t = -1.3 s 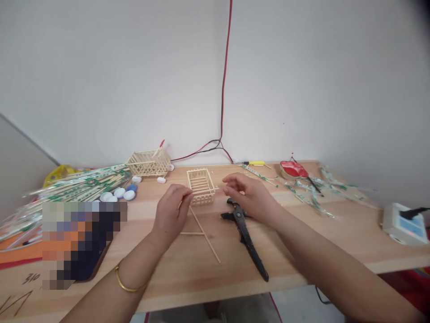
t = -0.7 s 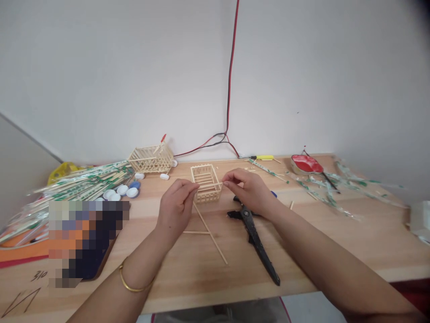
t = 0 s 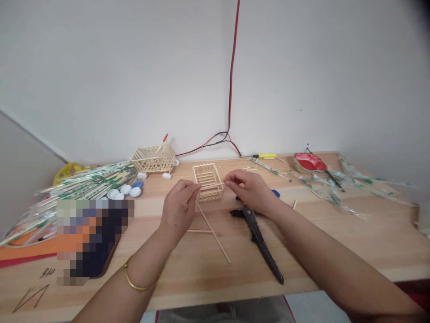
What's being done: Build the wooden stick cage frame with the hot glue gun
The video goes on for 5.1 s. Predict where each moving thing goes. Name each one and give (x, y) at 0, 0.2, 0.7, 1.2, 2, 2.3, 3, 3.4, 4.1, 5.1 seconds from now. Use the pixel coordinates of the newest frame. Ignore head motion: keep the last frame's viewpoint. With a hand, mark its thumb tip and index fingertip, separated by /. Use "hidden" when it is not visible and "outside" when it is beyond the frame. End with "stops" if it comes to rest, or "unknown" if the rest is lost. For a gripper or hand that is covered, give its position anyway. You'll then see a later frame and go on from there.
left hand: (198, 190)/(204, 187) (198, 190)/(203, 187) (199, 193)/(202, 188) (199, 192)/(201, 190) (198, 193)/(201, 187) (198, 192)/(202, 191) (176, 180)/(182, 183) (175, 183)/(175, 197) (174, 186)/(174, 199) (187, 191)/(190, 192)
right hand: (229, 183)/(225, 185) (228, 183)/(225, 185) (228, 183)/(224, 184) (227, 183)/(224, 185) (229, 187)/(224, 186) (229, 187)/(224, 187) (244, 174)/(237, 175) (258, 165)/(252, 174) (241, 181)/(237, 184) (231, 201)/(228, 203)

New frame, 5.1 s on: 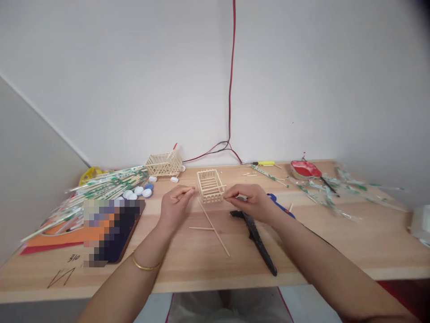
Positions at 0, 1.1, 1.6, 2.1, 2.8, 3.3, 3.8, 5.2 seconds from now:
short wooden stick: (202, 228) (211, 207) (223, 212) (230, 204) (215, 208) stops
left hand: (193, 190)/(195, 191) (209, 207)/(205, 207) (218, 216)/(216, 226) (210, 213)/(200, 225) (210, 211)/(211, 212) (203, 205)/(205, 211) (208, 212)/(216, 205) (212, 213)/(215, 207)
right hand: (230, 198)/(227, 200) (223, 210)/(220, 213) (219, 217)/(220, 218) (238, 192)/(245, 209) (224, 210)/(221, 211) (223, 212)/(221, 215) (222, 211)/(221, 210) (225, 210)/(220, 209)

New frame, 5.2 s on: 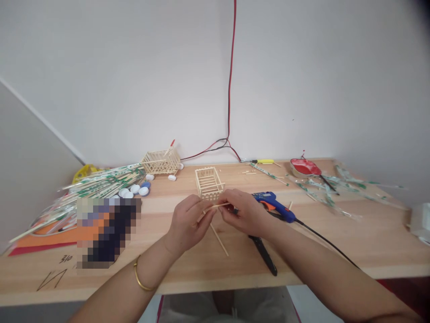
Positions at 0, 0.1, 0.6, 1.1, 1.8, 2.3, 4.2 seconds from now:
short wooden stick: (217, 206) (217, 207) (218, 206) (218, 204) (213, 193) (212, 191) hidden
left hand: (211, 212)/(214, 206) (211, 212)/(216, 205) (210, 212)/(211, 215) (209, 211)/(214, 207) (201, 199)/(205, 197) (199, 198)/(203, 196) unknown
right hand: (224, 209)/(219, 209) (223, 210)/(219, 210) (224, 210)/(217, 197) (229, 204)/(228, 207) (228, 193)/(228, 194) (228, 190)/(227, 189) (274, 167)/(271, 169)

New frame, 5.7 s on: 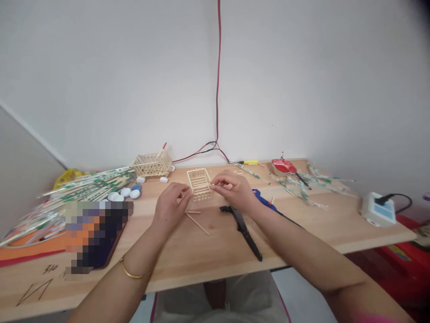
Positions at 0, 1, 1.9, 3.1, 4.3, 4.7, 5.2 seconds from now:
tiny wooden stick piece: (210, 186) (205, 205) (212, 210) (208, 210) (213, 214) (212, 214) hidden
left hand: (190, 194)/(189, 191) (202, 208)/(205, 209) (211, 212)/(212, 216) (206, 212)/(214, 210) (210, 217)/(213, 222) (212, 218)/(216, 220) (212, 222)/(214, 223)
right hand: (213, 186)/(213, 186) (208, 206)/(212, 207) (296, 196)/(297, 198) (217, 212)/(215, 212) (217, 217)/(213, 216) (217, 214)/(214, 216) (216, 219)/(216, 223)

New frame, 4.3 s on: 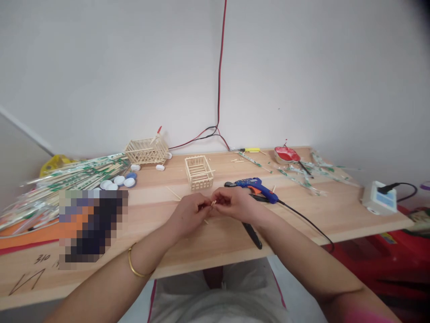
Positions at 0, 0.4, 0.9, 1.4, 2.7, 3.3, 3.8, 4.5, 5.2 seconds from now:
long wooden stick: (187, 206) (187, 206) (187, 206) (178, 195) (176, 199) (196, 208) stops
right hand: (217, 206)/(213, 205) (216, 204)/(214, 206) (215, 208)/(215, 212) (215, 209)/(215, 211) (215, 209)/(215, 212) (217, 196)/(219, 197) (219, 203)/(221, 203) (219, 207)/(214, 198) (217, 201)/(211, 200)

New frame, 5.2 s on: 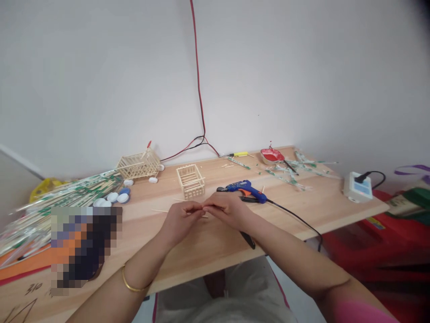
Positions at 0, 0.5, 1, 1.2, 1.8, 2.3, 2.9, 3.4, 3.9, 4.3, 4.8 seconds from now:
black cutting pliers: (247, 238) (247, 238) (247, 238) (247, 238) (247, 238) (232, 211) (215, 216) stops
blue hot glue gun: (247, 188) (247, 188) (245, 185) (254, 177) (248, 175) stops
short wooden stick: (198, 209) (184, 198) (186, 197) (186, 197) (186, 199) (190, 201) (192, 209) stops
left hand: (205, 210)/(207, 211) (191, 199)/(190, 199) (192, 200)/(191, 199) (193, 200)/(192, 200) (194, 202)/(194, 200) (198, 205)/(198, 204) (200, 211)/(203, 208) (200, 212)/(204, 212) (199, 210)/(204, 208) (199, 210)/(204, 211) (201, 209)/(204, 212)
right hand: (208, 207)/(203, 207) (250, 179)/(261, 187) (253, 189)/(259, 194) (260, 180)/(267, 188) (251, 180)/(256, 178) (245, 224)/(240, 203) (233, 223)/(225, 205) (231, 223)/(224, 208) (227, 222)/(224, 210) (223, 224)/(226, 211) (223, 223)/(231, 216)

